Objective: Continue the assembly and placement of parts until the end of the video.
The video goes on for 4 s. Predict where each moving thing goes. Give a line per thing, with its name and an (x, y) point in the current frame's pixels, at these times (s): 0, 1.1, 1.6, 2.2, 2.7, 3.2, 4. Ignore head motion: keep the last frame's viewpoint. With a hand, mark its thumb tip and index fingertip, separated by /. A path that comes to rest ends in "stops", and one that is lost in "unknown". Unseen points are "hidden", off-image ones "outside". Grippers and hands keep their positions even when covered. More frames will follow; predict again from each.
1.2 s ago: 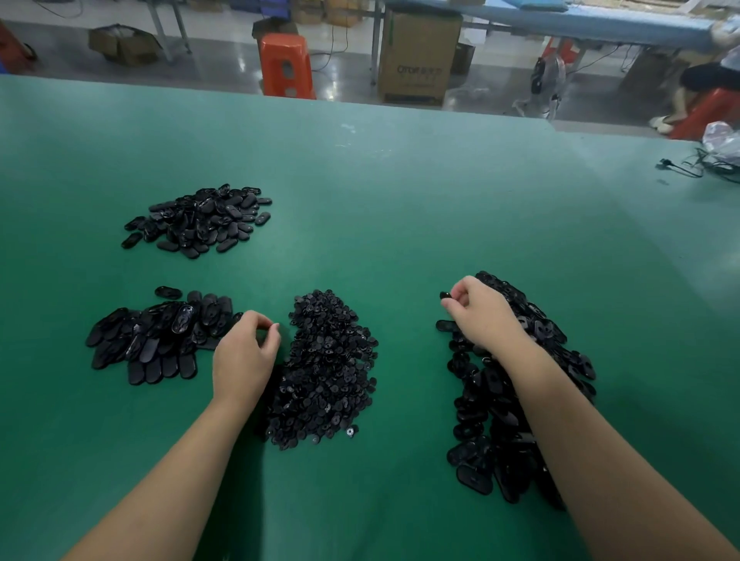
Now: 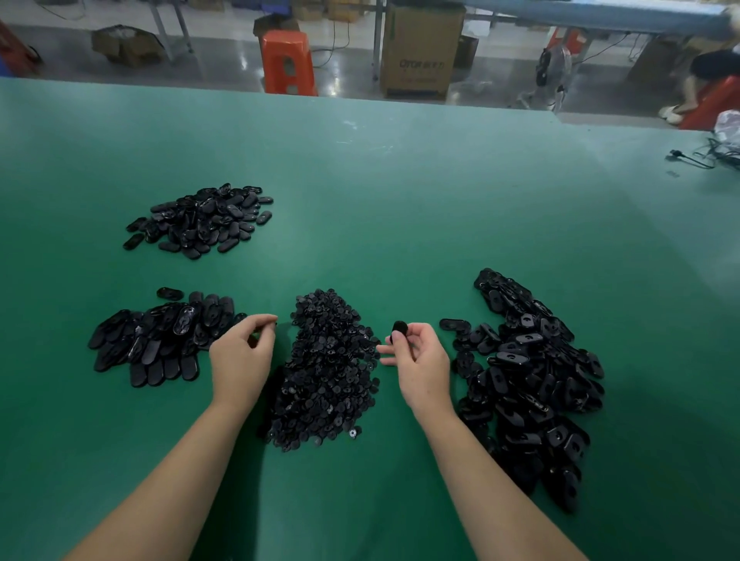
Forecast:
left hand: (269, 325)/(279, 320) (398, 330)/(400, 331) (399, 331)/(394, 326) (387, 338)/(388, 341) (396, 338)/(393, 342) (392, 336)/(390, 340) (152, 325)/(145, 328)
right hand: (397, 334)/(397, 334) (415, 331)/(407, 327) (410, 332)/(403, 328) (404, 333)/(402, 332) (406, 333)/(404, 330) (404, 330)/(405, 329) (394, 333)/(391, 337)

